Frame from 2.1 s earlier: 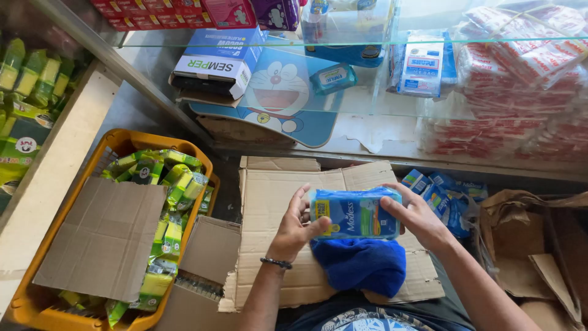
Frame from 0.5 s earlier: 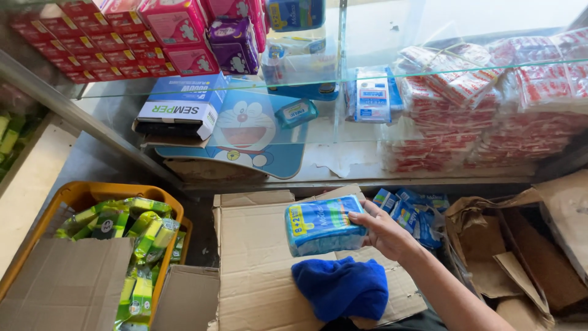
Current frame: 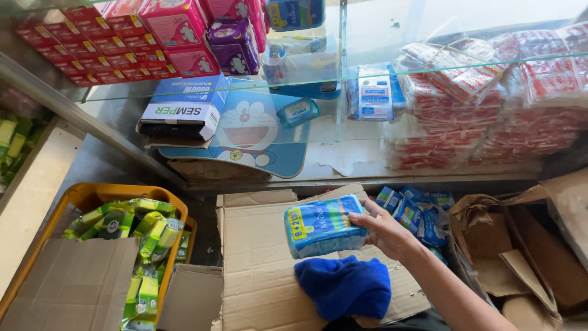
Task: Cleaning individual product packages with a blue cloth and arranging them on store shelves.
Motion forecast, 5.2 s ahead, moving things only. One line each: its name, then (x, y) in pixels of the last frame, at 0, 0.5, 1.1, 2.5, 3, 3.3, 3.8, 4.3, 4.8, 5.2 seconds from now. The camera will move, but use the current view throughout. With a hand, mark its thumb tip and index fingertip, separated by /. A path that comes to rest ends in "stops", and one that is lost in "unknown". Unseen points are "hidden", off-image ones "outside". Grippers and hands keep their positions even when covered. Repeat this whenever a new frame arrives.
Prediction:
blue Modess pad pack: (325, 226) (322, 233) (317, 247) (315, 78) (305, 41) (302, 40) (299, 36) (295, 32) stops
right hand: (349, 214)/(347, 204) (350, 243)/(344, 189) (352, 270)/(336, 210) (331, 106)/(339, 55) (321, 55)/(337, 6) (319, 58)/(338, 36) (321, 51)/(328, 39) (318, 47)/(324, 37) (317, 50)/(325, 50) (310, 45)/(320, 42)

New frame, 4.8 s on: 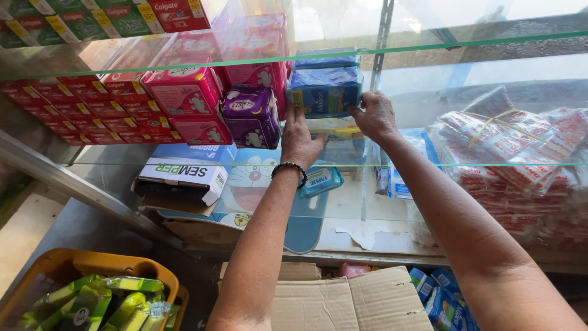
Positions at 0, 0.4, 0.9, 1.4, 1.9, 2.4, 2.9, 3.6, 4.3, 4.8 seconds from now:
left hand: (326, 133)/(302, 107) (325, 131)/(301, 105) (324, 129)/(312, 112) outside/(342, 303) outside outside outside outside outside outside
right hand: (346, 108)/(356, 107) (341, 105)/(351, 100) (346, 110)/(357, 98) (336, 270)/(347, 269) (346, 298)/(346, 287) outside outside outside outside outside

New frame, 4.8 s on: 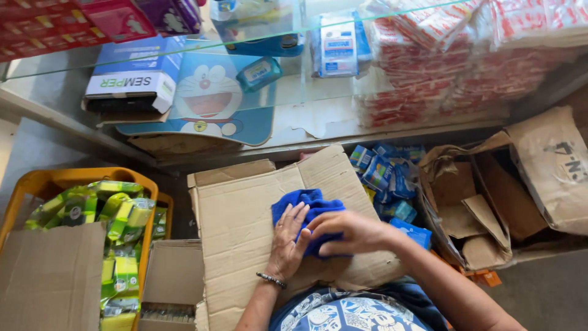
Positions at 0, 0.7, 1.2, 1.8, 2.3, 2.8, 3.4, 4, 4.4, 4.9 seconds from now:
blue cloth: (308, 219) (302, 215) (302, 212) (302, 213) (303, 211) (305, 211) (310, 209) (326, 211) (326, 211) (311, 220)
blue Modess pad pack: hidden hidden hidden (395, 232) (395, 232) (392, 231) (401, 215) (290, 191) (277, 210) (270, 213)
small blue pack with cloud logo: (411, 234) (411, 234) (405, 228) (387, 191) stops
left hand: (308, 231)/(306, 206) (308, 228)/(300, 211) (308, 224)/(299, 209) (307, 226)/(298, 210) (308, 225)/(299, 211) (307, 226)/(299, 212) (306, 221)/(300, 206) (255, 214)/(271, 190) (248, 212)/(269, 199) (236, 218)/(257, 201)
right hand: (324, 251)/(309, 232) (399, 243)/(406, 211) (403, 251)/(414, 236) (404, 213)/(413, 206) (399, 254)/(405, 221) (404, 251)/(407, 224) (409, 230)/(412, 221) (306, 210)/(306, 175) (317, 213)/(313, 187) (333, 240)/(313, 222)

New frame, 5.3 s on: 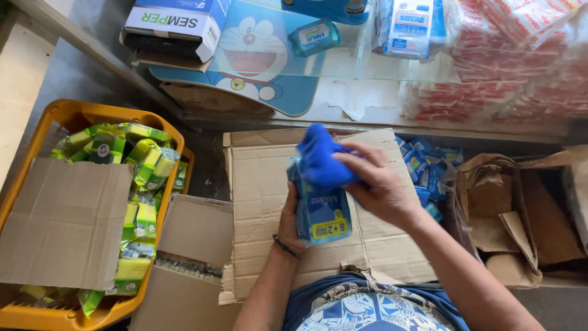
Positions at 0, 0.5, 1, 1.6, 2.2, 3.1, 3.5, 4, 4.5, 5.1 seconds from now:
blue cloth: (323, 159) (301, 208) (311, 168) (358, 158) (307, 173) (350, 165) (378, 153) (325, 179) (303, 224) (305, 219)
blue Modess pad pack: (321, 204) hidden hidden (323, 199) (326, 211) (319, 197) (315, 190) (325, 212) (312, 183) (318, 175)
right hand: (338, 184)/(333, 155) (322, 242)/(305, 223) (327, 186)/(310, 171) (364, 171)/(362, 144) (324, 191)/(312, 169) (343, 165)/(346, 144) (392, 147)/(384, 135) (336, 196)/(320, 165) (319, 245)/(296, 228) (319, 231)/(299, 222)

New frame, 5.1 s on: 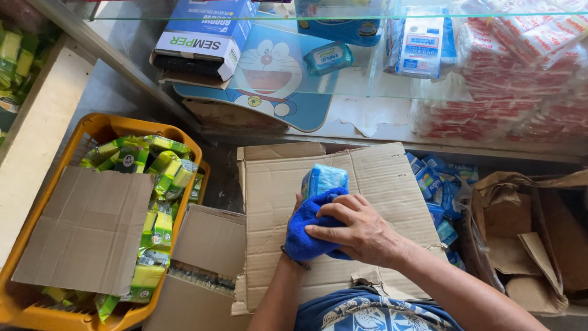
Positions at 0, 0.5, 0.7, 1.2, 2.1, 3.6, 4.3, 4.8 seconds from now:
blue cloth: (312, 226) (328, 179) (356, 160) (355, 191) (315, 211) (304, 193) (356, 185) (358, 175)
blue Modess pad pack: (325, 186) (328, 216) (326, 208) (326, 205) (326, 195) (324, 227) (329, 203) (327, 204)
left hand: (299, 191)/(333, 192) (301, 197)/(321, 193) (299, 196)/(323, 189) (298, 192)/(314, 182) (305, 200)/(320, 193) stops
right hand: (326, 240)/(307, 229) (345, 190)/(327, 174) (363, 171)/(350, 151) (351, 191)/(350, 170) (328, 224)/(316, 209) (318, 209)/(302, 191) (347, 178)/(346, 166) (353, 171)/(353, 153)

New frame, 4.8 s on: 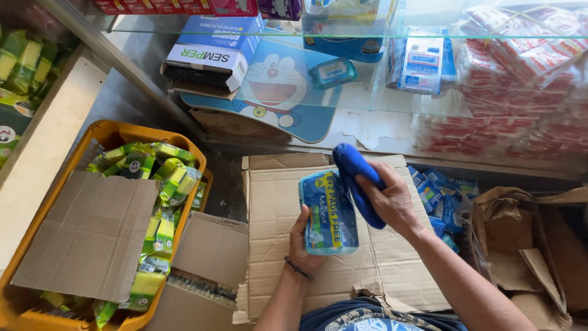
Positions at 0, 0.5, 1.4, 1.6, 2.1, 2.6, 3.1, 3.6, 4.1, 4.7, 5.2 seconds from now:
blue cloth: (358, 180) (308, 203) (373, 261) (378, 272) (378, 272) (378, 272) (378, 272) (378, 272) (378, 272) (370, 248) (361, 240)
blue Modess pad pack: (329, 211) (317, 227) (302, 210) (315, 220) (336, 245) (346, 192) (350, 205) (344, 201) (340, 203) (363, 154) (361, 157)
left hand: (304, 207)/(323, 198) (299, 211)/(317, 203) (273, 208)/(304, 198) (284, 207)/(313, 204) (290, 203)/(324, 204) (289, 205)/(318, 190) (327, 243)/(316, 196) (316, 227)/(313, 198) (306, 213)/(318, 201) (349, 247)/(344, 228) (341, 190)/(310, 143)
right hand: (355, 179)/(354, 162) (319, 225)/(310, 202) (361, 251)/(351, 233) (366, 236)/(355, 205) (364, 247)/(343, 192) (359, 213)/(365, 169) (370, 231)/(365, 171) (374, 227)/(370, 169) (365, 227)/(363, 174) (383, 176)/(388, 131) (383, 177)/(388, 126)

